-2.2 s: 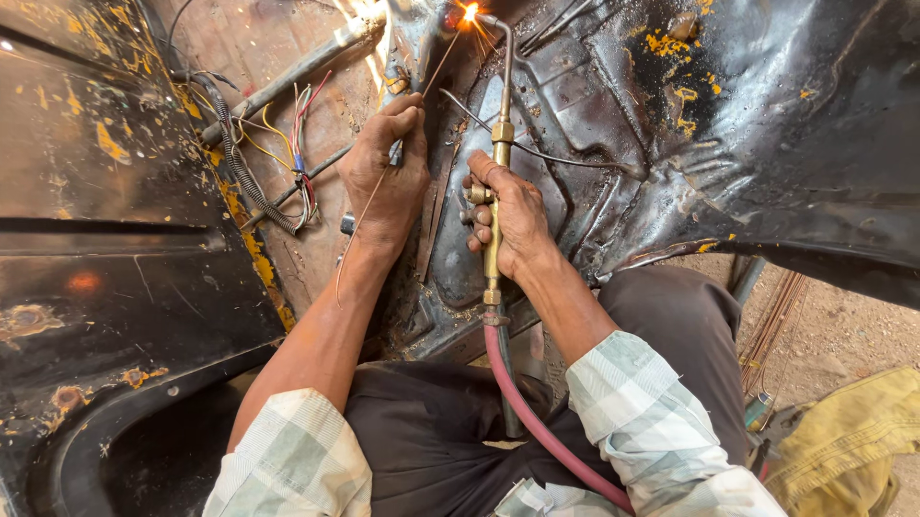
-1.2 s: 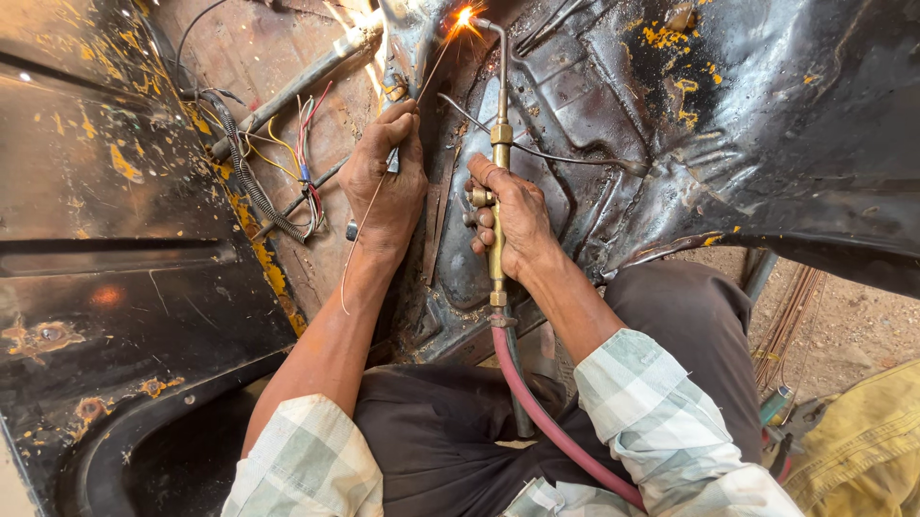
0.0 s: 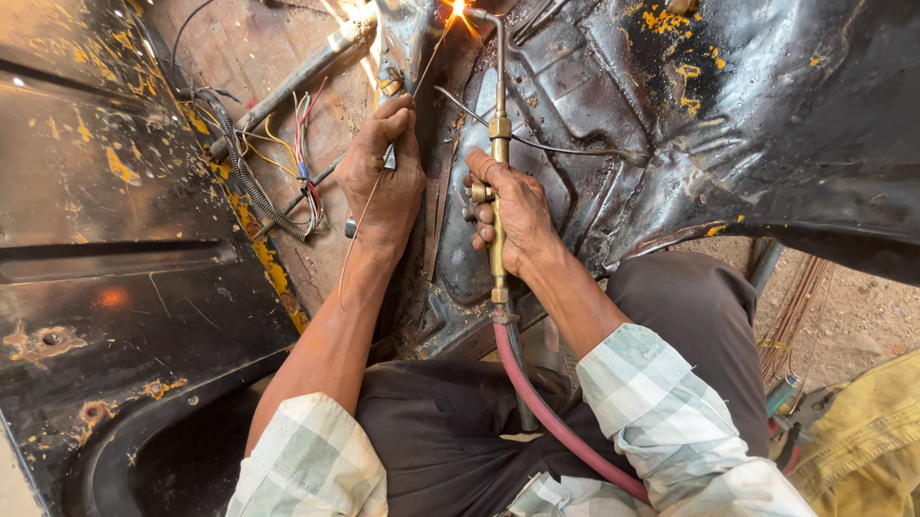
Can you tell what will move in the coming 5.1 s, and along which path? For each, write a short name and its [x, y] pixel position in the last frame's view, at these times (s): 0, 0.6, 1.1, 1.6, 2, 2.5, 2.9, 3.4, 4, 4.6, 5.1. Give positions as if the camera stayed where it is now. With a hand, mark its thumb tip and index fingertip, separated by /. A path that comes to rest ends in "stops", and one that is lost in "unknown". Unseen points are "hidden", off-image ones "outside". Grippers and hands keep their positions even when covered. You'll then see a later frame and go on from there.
brass gas welding torch with pink hose: [497, 194] [498, 194] [498, 196] [496, 197] [498, 198] [499, 198] [499, 198] [499, 196] [521, 197] [511, 192] [509, 193]
thin copper-coloured filler rod: [382, 168] [384, 163] [384, 164] [381, 163] [389, 169] [389, 168] [391, 168] [387, 167] [406, 124] [407, 168] [407, 166]
left hand: [411, 117]/[404, 115] [412, 120]/[405, 120] [411, 120]/[406, 118] [411, 122]/[403, 120] [415, 129]/[410, 124] [413, 126]/[408, 121] [416, 132]/[414, 123] [412, 122]/[405, 115] [415, 123]/[408, 119] [423, 142]/[417, 139] [423, 136]/[415, 134]
right hand: [474, 151]/[471, 185] [472, 154]/[471, 186] [473, 154]/[471, 188] [472, 158]/[471, 191] [472, 159]/[472, 190] [473, 159]/[471, 190] [472, 158]/[473, 190] [473, 156]/[472, 186] [493, 160]/[498, 185] [482, 161]/[488, 179] [482, 162]/[484, 179]

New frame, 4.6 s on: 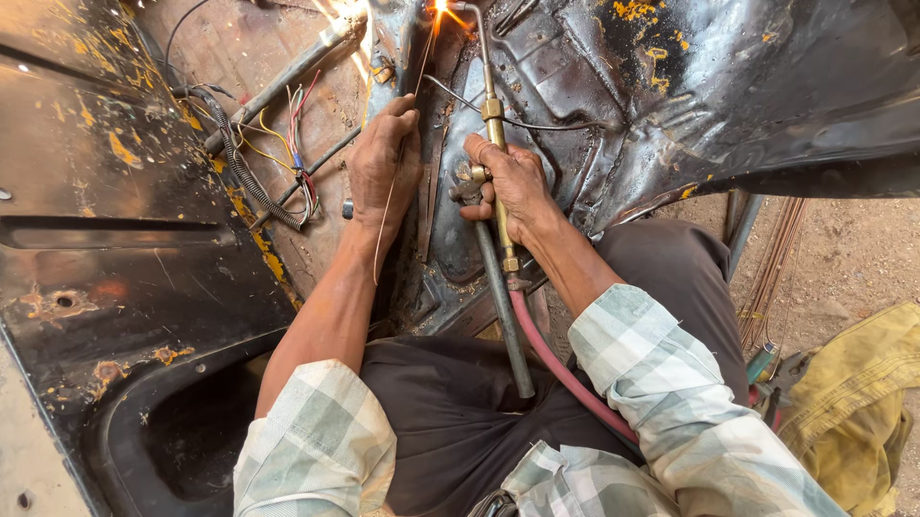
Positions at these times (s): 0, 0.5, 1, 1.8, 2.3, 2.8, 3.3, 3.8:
thin copper-coloured filler rod: [400, 148] [400, 146] [377, 62] [362, 87] [371, 90] [374, 94] [377, 93] [383, 92]
left hand: [414, 123]/[409, 119] [414, 116]/[407, 114] [387, 59]/[375, 56] [397, 61]/[389, 56] [401, 58]/[394, 56] [407, 54]/[399, 54] stops

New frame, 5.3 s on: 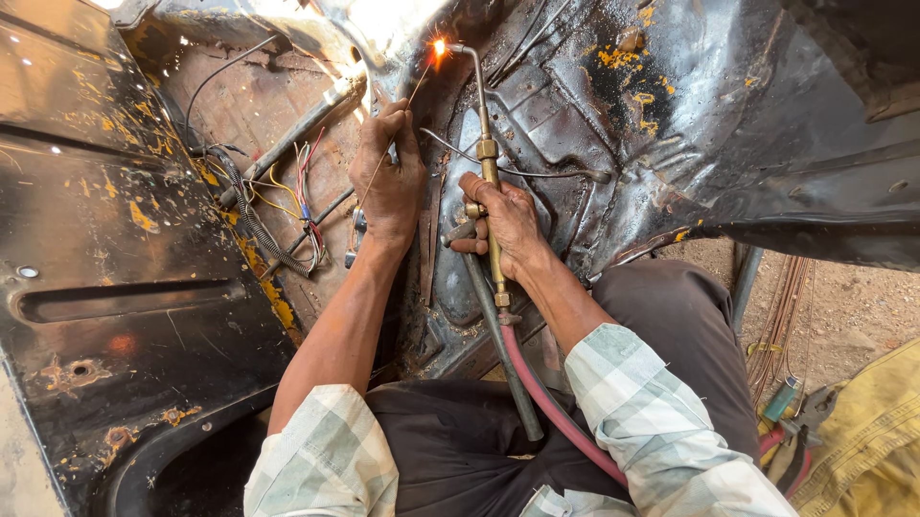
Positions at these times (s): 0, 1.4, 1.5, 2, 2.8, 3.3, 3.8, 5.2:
thin copper-coloured filler rod: [385, 151] [395, 156] [396, 157] [398, 160] [400, 160] [390, 153] [357, 141] [356, 142]
left hand: [408, 119]/[399, 120] [417, 126]/[409, 122] [418, 127]/[411, 121] [421, 129]/[414, 120] [420, 127]/[414, 120] [412, 120]/[404, 121] [386, 115]/[380, 116] [386, 113]/[380, 115]

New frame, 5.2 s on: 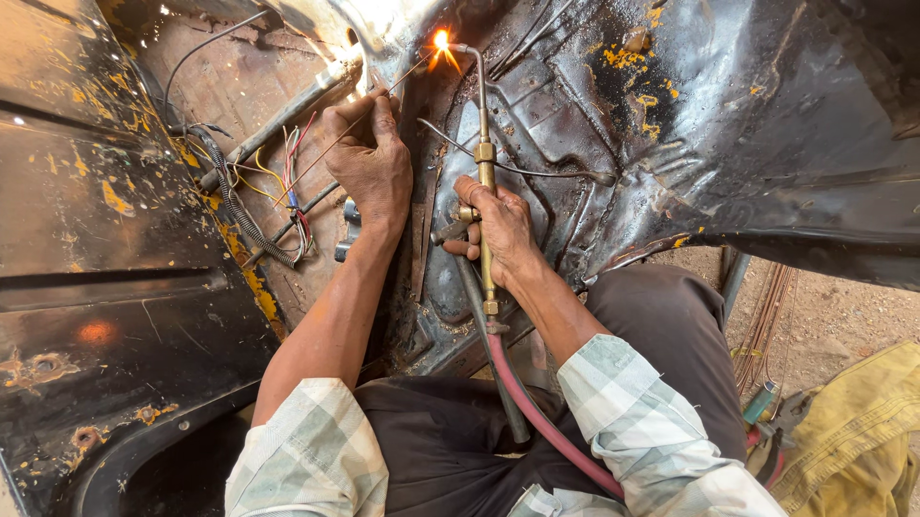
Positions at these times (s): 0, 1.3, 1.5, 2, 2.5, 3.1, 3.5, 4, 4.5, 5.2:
thin copper-coloured filler rod: [349, 129] [358, 127] [357, 129] [359, 129] [361, 131] [361, 129] [365, 131] stops
left hand: [382, 101]/[376, 103] [389, 100]/[380, 99] [388, 102]/[380, 103] [391, 101]/[387, 98] [393, 101]/[389, 101] [393, 102]/[388, 101] [397, 102]/[392, 100] [401, 101]/[395, 101] [403, 105]/[398, 103] [395, 108]/[391, 108]

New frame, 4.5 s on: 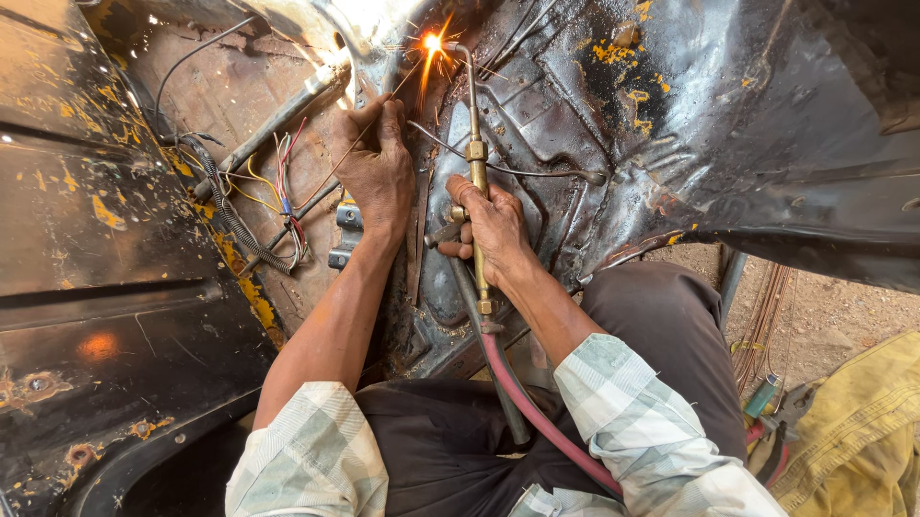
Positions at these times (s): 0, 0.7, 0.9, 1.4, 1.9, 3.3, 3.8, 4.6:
brass gas welding torch with pink hose: [479, 211] [480, 212] [480, 212] [481, 211] [480, 213] [534, 279] [545, 267] [504, 192]
right hand: [453, 182]/[456, 198] [453, 181]/[458, 197] [455, 182]/[456, 198] [458, 179]/[459, 195] [454, 181]/[454, 195] [537, 206]/[524, 233] [546, 205]/[539, 225] [474, 162]/[483, 185]

